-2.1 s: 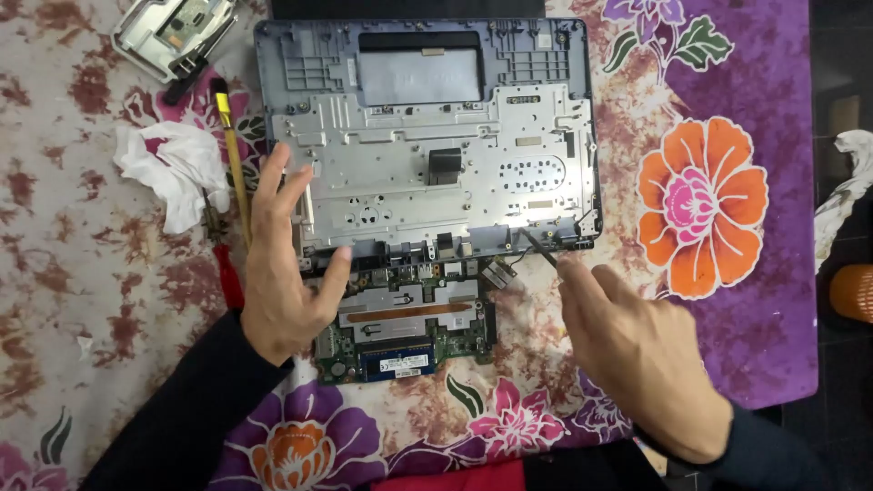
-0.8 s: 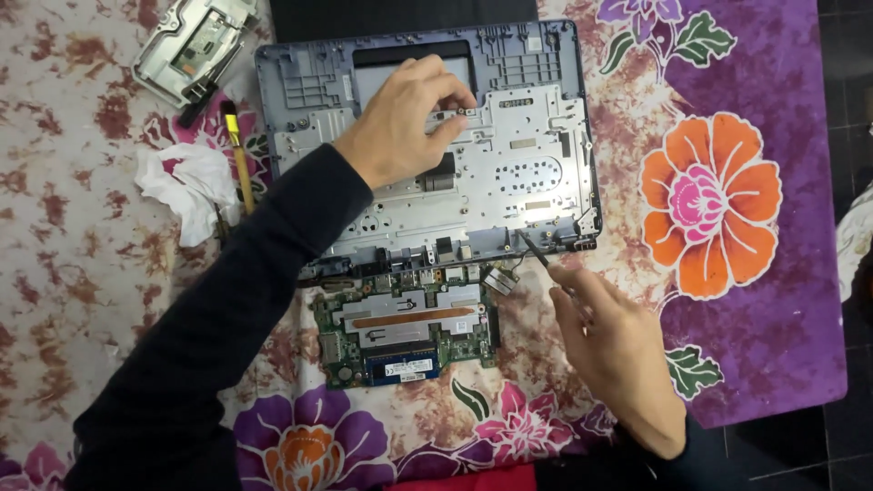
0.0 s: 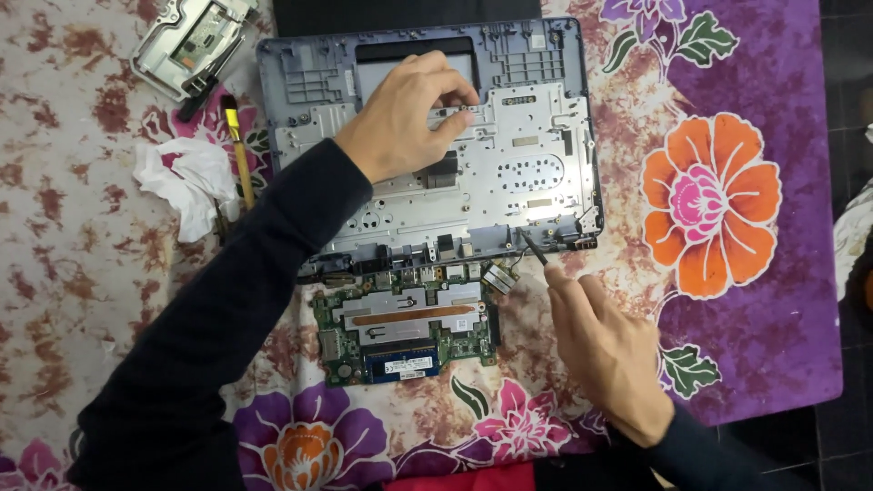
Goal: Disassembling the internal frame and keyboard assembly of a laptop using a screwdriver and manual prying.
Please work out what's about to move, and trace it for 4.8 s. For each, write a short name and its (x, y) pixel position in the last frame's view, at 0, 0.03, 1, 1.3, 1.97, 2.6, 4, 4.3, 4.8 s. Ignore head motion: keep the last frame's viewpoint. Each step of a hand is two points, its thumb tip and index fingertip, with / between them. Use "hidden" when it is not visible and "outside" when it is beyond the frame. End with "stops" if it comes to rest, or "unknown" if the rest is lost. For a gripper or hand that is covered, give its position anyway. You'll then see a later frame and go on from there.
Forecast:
clear-handled screwdriver: (555, 274) (555, 274) (547, 270) (559, 278) (563, 274) (563, 300) (513, 261) (513, 260) (496, 290)
left hand: (474, 117)/(473, 110) (473, 117)/(472, 109) (472, 120)/(469, 110) (472, 120)/(468, 108) (471, 120)/(468, 108) (475, 124)/(473, 109) (452, 255)/(440, 237) (452, 257)/(438, 242) (379, 288)/(362, 253)
right hand: (550, 294)/(548, 271) (549, 293)/(547, 274) (542, 285)/(540, 279) (549, 284)/(551, 280) (556, 281)/(554, 276) (554, 317)/(556, 294) (487, 280)/(493, 246) (489, 277)/(492, 247) (490, 307)/(487, 281)

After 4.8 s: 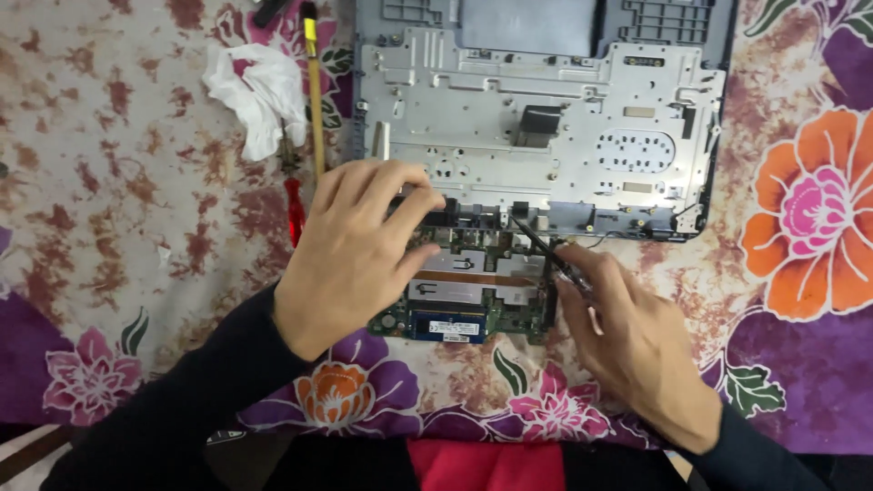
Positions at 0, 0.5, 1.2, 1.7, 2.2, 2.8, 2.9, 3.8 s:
clear-handled screwdriver: (570, 273) (561, 254) (495, 221) (503, 226) (484, 272) (490, 271) (492, 272) (537, 257)
left hand: (441, 247)/(431, 207) (394, 227)/(386, 213) (393, 223)/(396, 232) (400, 224)/(394, 239) (429, 239)/(423, 203) (452, 221)/(460, 211) (454, 224)/(461, 212) (451, 229)/(431, 179)
right hand: (559, 290)/(563, 261) (562, 272)/(551, 238) (485, 241)/(489, 220) (496, 244)/(490, 226) (497, 241)/(485, 225) (491, 242)/(485, 225) (493, 244)/(486, 225) (543, 279)/(537, 240)

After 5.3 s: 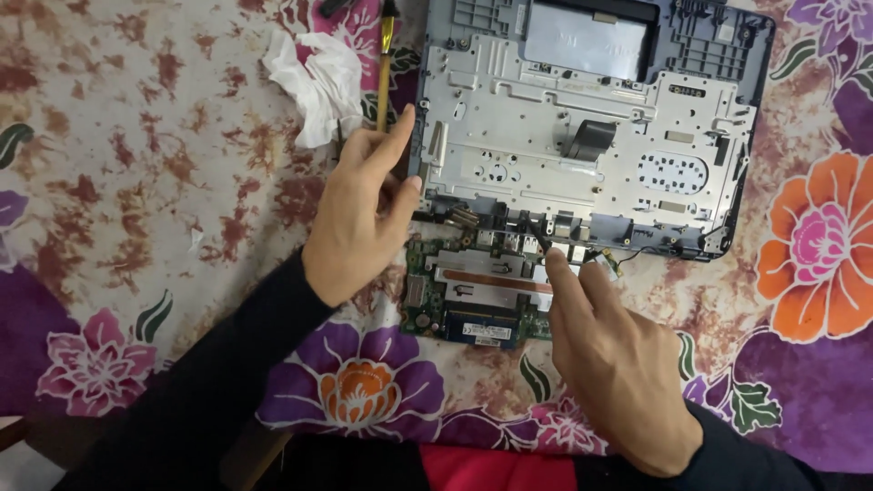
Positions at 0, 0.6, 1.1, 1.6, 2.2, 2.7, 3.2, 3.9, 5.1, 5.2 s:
clear-handled screwdriver: (554, 259) (545, 260) (570, 271) (573, 249) (498, 201) (496, 196) (494, 195) (490, 194) (500, 200) (500, 201)
left hand: (415, 178)/(409, 108) (415, 176)/(409, 111) (399, 169)/(406, 110) (400, 197)/(408, 182) (403, 214)/(409, 186) (411, 217)/(397, 208) stops
right hand: (559, 298)/(553, 257) (549, 285)/(547, 258) (565, 290)/(561, 267) (584, 283)/(566, 239) (536, 197)/(494, 191) (533, 197)/(494, 190) (532, 191)/(492, 189) (528, 187)/(488, 187) (504, 215)/(481, 196) (506, 216)/(484, 197)

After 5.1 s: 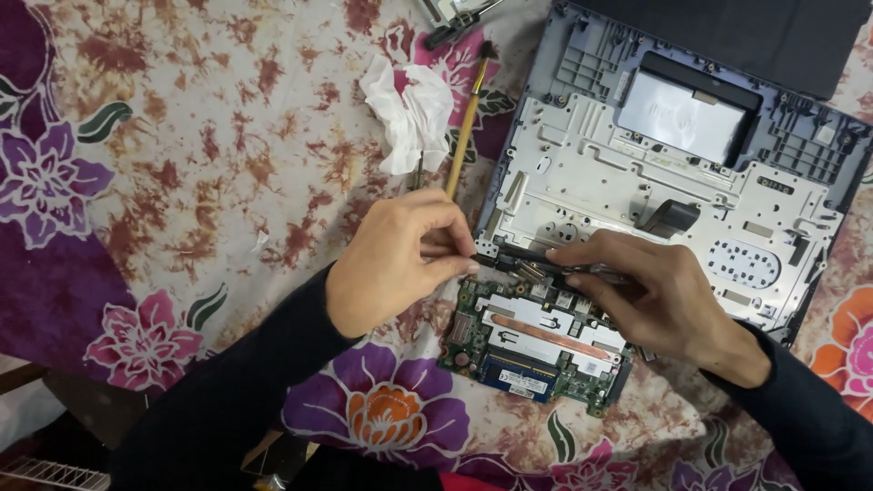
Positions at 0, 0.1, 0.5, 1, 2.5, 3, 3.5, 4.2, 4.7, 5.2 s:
clear-handled screwdriver: (573, 267) (572, 267) (559, 276) (557, 290) (563, 293) (640, 218) (463, 152) (394, 161) (392, 176) (399, 171)
left hand: (475, 267)/(466, 258) (477, 267)/(465, 258) (478, 267)/(464, 260) (477, 266)/(465, 260) (480, 268)/(468, 256) (475, 266)/(460, 257) (479, 265)/(460, 257) (484, 267)/(464, 260) (485, 271)/(487, 240) (496, 281)/(486, 238)
right hand: (574, 282)/(555, 260) (574, 282)/(558, 261) (575, 283)/(554, 271) (555, 307)/(546, 275) (569, 323)/(558, 282) (647, 253)/(680, 206) (449, 180)/(464, 168) (354, 175)/(412, 182) (363, 176)/(420, 163) (360, 166)/(418, 171)

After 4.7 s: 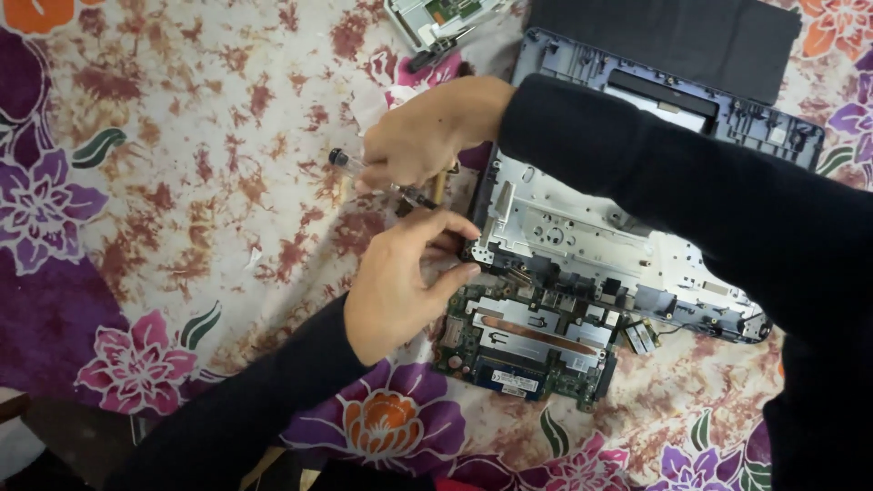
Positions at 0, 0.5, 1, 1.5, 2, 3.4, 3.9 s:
clear-handled screwdriver: (386, 184) (393, 179) (466, 54) (453, 73) (474, 55) (472, 42) (435, 71)
left hand: (477, 270)/(477, 241) (489, 279)/(477, 239) (451, 267)/(452, 203) (458, 206)/(458, 171) (478, 202)/(469, 141) (480, 200)/(471, 181) (486, 179)/(470, 184)
right hand: (358, 186)/(412, 171) (356, 176)/(411, 178) (452, 47)/(456, 74) (444, 101)/(462, 100) (465, 90)/(490, 85) (464, 76)/(494, 66) (412, 89)/(451, 74)

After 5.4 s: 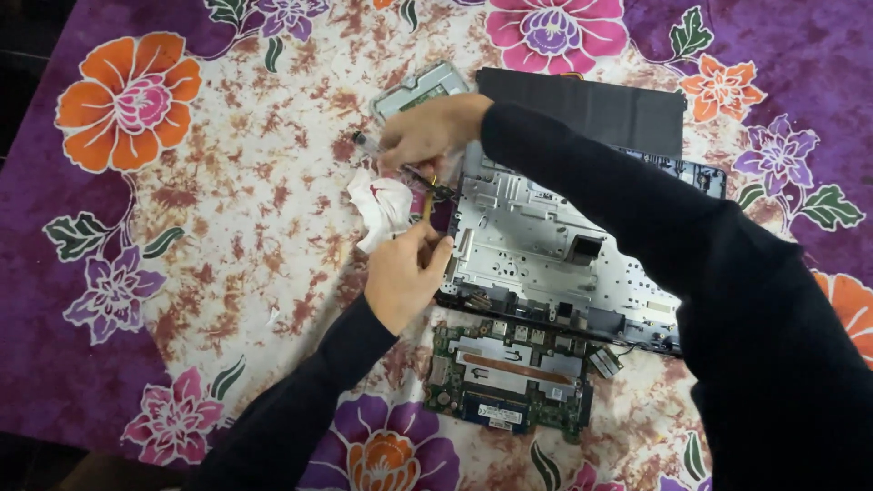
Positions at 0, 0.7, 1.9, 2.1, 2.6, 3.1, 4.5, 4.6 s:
clear-handled screwdriver: (397, 162) (366, 208) (821, 331) (863, 335) (824, 347) (816, 329) (790, 186) (750, 165)
left hand: (447, 239)/(442, 251) (449, 243)/(440, 248) (451, 239)/(444, 219) (449, 231)/(444, 203) (463, 215)/(462, 172) (492, 210)/(465, 163) (571, 189)/(559, 186) (579, 198)/(552, 200)
right hand: (387, 167)/(405, 178) (382, 214)/(394, 218) (806, 347)/(835, 324) (846, 356)/(869, 330) (821, 372)/(808, 347) (798, 342)/(805, 336) (753, 183)/(742, 180) (722, 170)/(721, 168)

